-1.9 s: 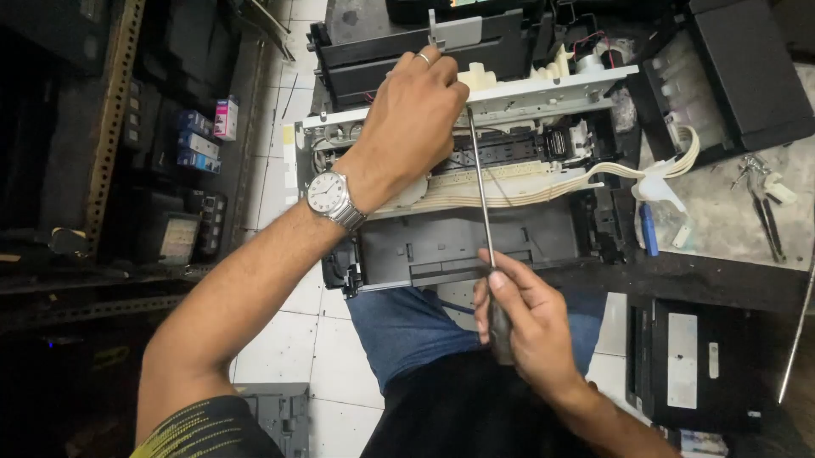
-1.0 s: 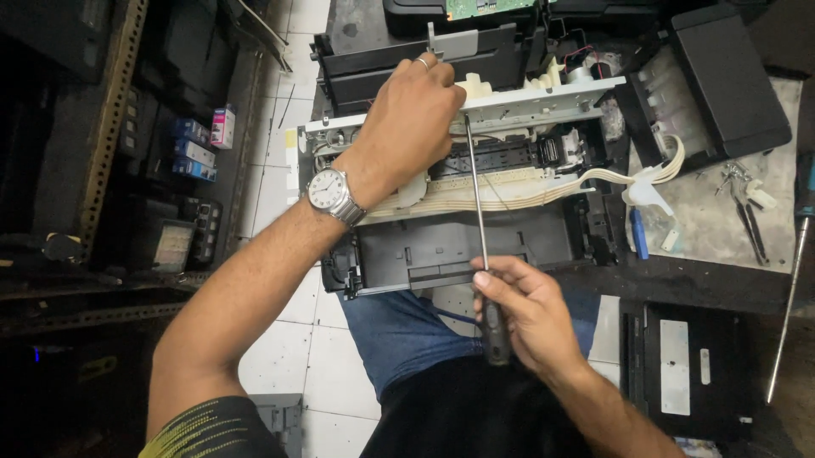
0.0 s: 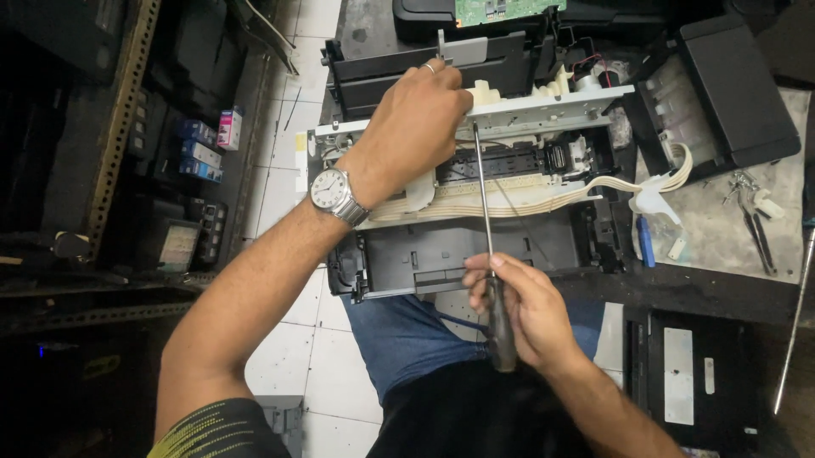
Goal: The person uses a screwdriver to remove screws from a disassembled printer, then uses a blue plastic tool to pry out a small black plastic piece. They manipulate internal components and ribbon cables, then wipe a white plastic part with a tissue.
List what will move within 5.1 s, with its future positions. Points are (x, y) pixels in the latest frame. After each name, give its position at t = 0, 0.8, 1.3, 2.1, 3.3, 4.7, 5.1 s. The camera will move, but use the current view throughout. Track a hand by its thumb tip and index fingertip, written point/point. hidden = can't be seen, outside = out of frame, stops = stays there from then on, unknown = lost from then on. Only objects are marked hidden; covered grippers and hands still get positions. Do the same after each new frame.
long black-handled screwdriver: (490, 261) (487, 261) (504, 257) (497, 256) (483, 262) (502, 262) (522, 292)
left hand: (435, 110)/(445, 128) (480, 131)/(465, 133) (482, 129)/(469, 128) (480, 121)/(468, 131) (466, 112)/(455, 131) (476, 124)/(479, 129) (488, 134)/(498, 123)
right hand: (496, 259)/(465, 265) (472, 254)/(490, 270) (503, 237)/(473, 247) (495, 237)/(461, 246) (468, 246)/(474, 247) (493, 220)/(488, 223) (504, 271)/(510, 276)

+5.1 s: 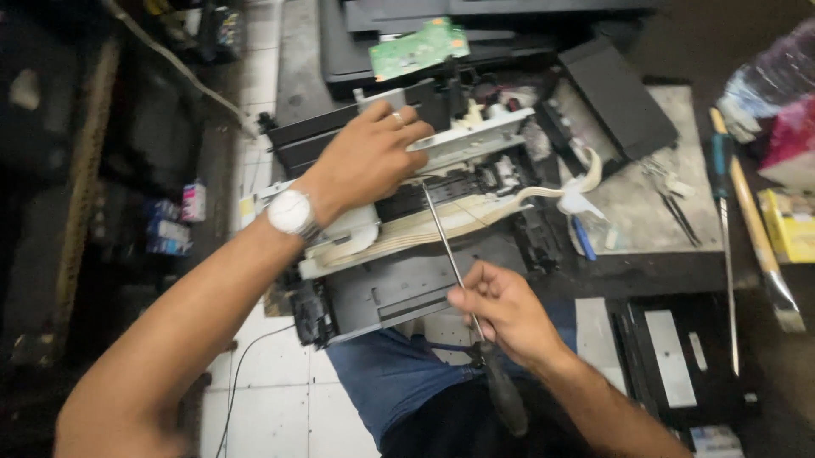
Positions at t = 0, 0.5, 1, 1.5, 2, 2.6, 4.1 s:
long black-handled screwdriver: (471, 308) (718, 319) (731, 326) (664, 326) (596, 233) (584, 212) (599, 237)
left hand: (414, 172)/(419, 161) (695, 158)/(684, 162) (704, 169)/(684, 178) (659, 255)/(647, 261) (279, 344)/(274, 332) (315, 269)/(286, 236) (339, 262)/(343, 258)
right hand: (450, 292)/(459, 295) (711, 325)/(692, 328) (737, 317)/(714, 324) (660, 281)/(669, 274) (600, 243)/(604, 235) (588, 223)/(589, 213) (617, 252)/(634, 258)

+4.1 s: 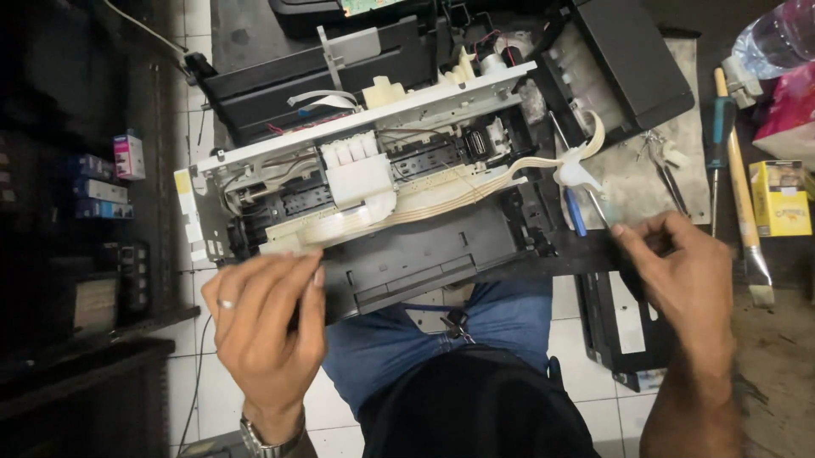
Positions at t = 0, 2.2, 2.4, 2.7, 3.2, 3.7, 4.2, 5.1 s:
right hand: (620, 235)/(635, 241) (581, 233)/(597, 238) (588, 234)/(600, 241) (592, 236)/(608, 242) (596, 238)/(615, 248) (592, 233)/(609, 242) (596, 229)/(612, 236) (573, 231)/(583, 227)

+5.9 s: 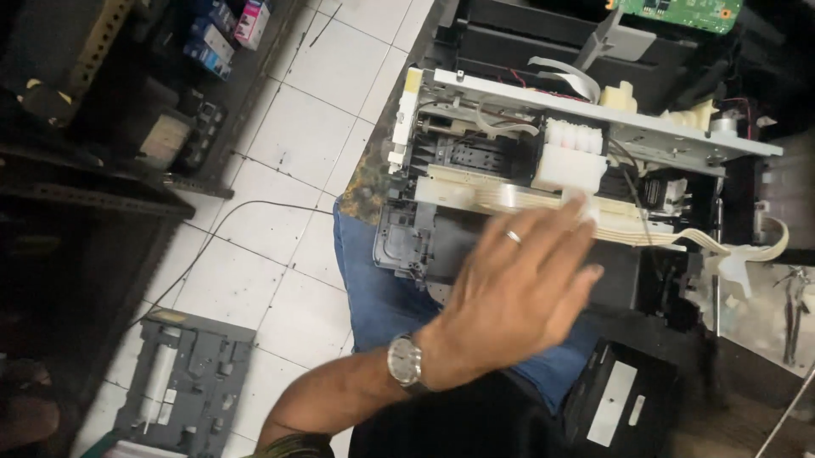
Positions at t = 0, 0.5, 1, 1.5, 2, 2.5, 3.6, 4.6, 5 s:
small blue-handled pry tool: (610, 200) (516, 105) (511, 112) (502, 107) (469, 140) (485, 86) (538, 96) (561, 82) (595, 122)
left hand: (597, 278)/(593, 226) (567, 242)/(532, 174) (568, 236)/(535, 174) (585, 232)/(540, 167) (591, 225)/(542, 164) (592, 225)/(547, 163) (563, 183)/(540, 145) (554, 190)/(526, 137) (525, 189)/(536, 157)

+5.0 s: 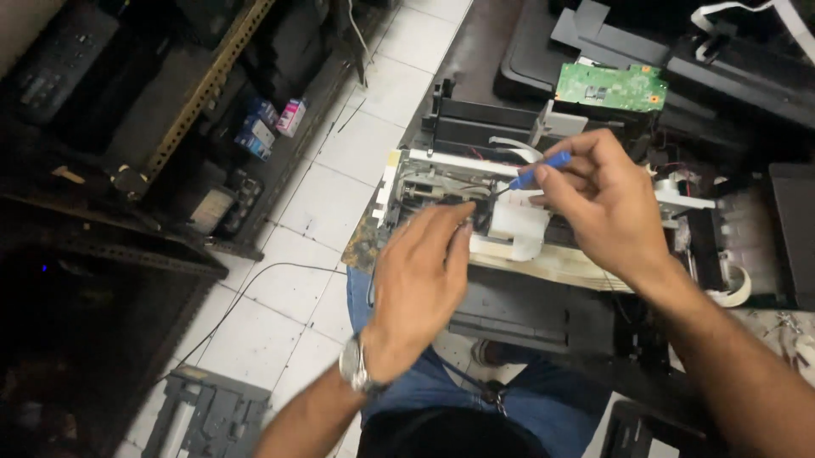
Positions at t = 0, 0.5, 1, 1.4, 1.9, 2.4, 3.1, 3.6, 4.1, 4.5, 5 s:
small blue-handled pry tool: (528, 177) (520, 186) (534, 200) (531, 200) (526, 205) (523, 197) (562, 203) (557, 206) (556, 189) (526, 204) (522, 200)
small flat black plastic piece: (484, 212) (485, 202) (489, 204) (487, 199) (484, 197) (479, 195) (476, 195) (478, 195) (473, 200) (475, 196) (474, 204)
white print head carriage: (521, 214) (521, 214) (521, 214) (521, 214) (521, 214) (521, 214) (516, 209) (511, 217) (492, 220) stops
left hand: (463, 224)/(473, 202) (490, 216)/(497, 180) (491, 211)/(494, 187) (489, 213)/(478, 195) (478, 212)/(471, 207) (478, 211)/(466, 205) (484, 207)/(473, 204) (475, 211)/(463, 210) (475, 206)/(462, 222) (484, 198)/(483, 196) (451, 206)/(471, 187)
right hand: (541, 167)/(550, 156) (523, 194)/(539, 178) (553, 200)/(546, 198) (546, 207)/(529, 199) (546, 209)/(530, 200) (543, 204)/(529, 194) (515, 216)/(554, 219) (510, 228)/(547, 232) (536, 200)/(567, 201) (536, 206)/(546, 206) (530, 203)/(533, 199)

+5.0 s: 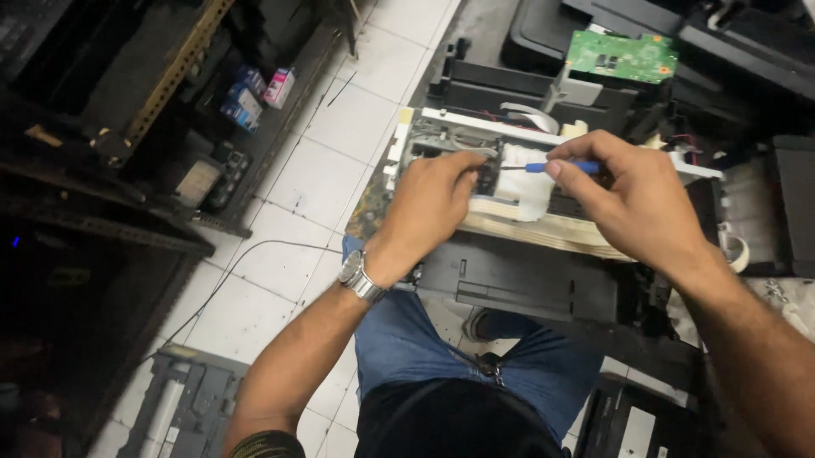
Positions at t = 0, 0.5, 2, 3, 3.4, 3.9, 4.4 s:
small blue-handled pry tool: (542, 168) (529, 166) (525, 185) (572, 170) (593, 198) (606, 248) (642, 273)
small flat black plastic piece: (488, 174) (490, 176) (492, 170) (488, 175) (470, 178) (512, 225) (540, 237)
left hand: (467, 174)/(487, 155) (485, 181)/(504, 150) (483, 184)/(489, 164) (460, 145)/(481, 115) (441, 140)/(457, 102) (484, 180)/(498, 129) (519, 204)/(533, 180)
right hand: (552, 170)/(552, 167) (533, 156)/(538, 170) (528, 190)/(535, 196) (582, 181)/(581, 171) (611, 218)/(594, 205) (530, 251)/(567, 256) (557, 265)/(604, 277)

